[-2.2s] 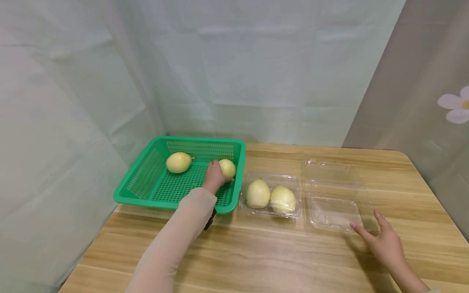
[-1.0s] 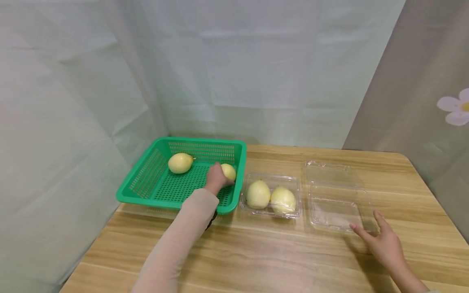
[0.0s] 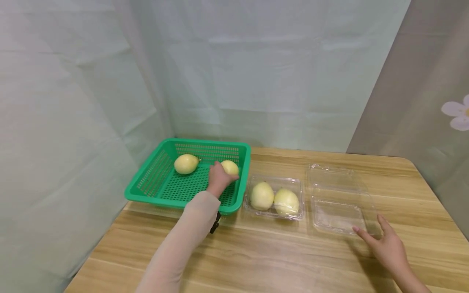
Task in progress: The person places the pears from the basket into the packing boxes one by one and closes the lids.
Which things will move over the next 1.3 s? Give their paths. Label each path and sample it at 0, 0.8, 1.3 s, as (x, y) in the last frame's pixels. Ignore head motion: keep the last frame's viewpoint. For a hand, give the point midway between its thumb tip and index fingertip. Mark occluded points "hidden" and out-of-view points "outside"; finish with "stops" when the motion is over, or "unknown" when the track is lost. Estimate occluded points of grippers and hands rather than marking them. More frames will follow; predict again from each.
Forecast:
round yellow pear: (229, 170) (223, 160) (229, 157)
left hand: (221, 171) (216, 163) (221, 159)

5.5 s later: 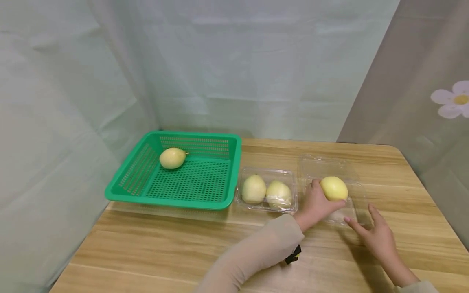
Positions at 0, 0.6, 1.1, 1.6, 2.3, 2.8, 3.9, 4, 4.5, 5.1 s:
round yellow pear: (334, 190) (343, 195) (346, 198) (346, 201) (350, 202) stops
left hand: (328, 193) (336, 198) (339, 202) (341, 205) (345, 204) (343, 196) (335, 180) (334, 177) (331, 162) (323, 153)

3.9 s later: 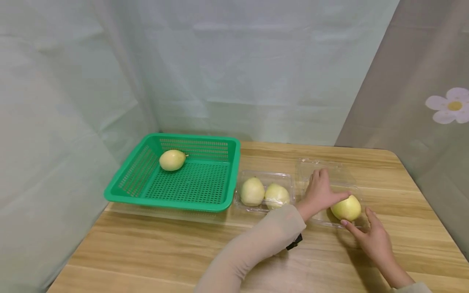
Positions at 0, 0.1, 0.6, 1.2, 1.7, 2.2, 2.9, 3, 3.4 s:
left hand: (332, 183) (331, 180) (328, 165) (320, 156) (306, 148) (292, 143) (265, 134) (261, 131) (248, 125)

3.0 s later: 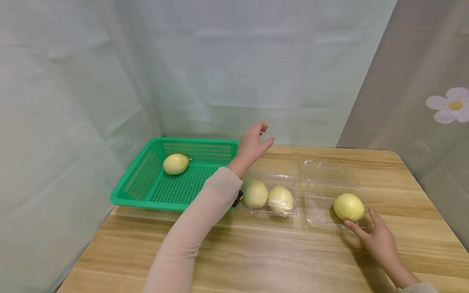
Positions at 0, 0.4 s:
left hand: (263, 133) (250, 127)

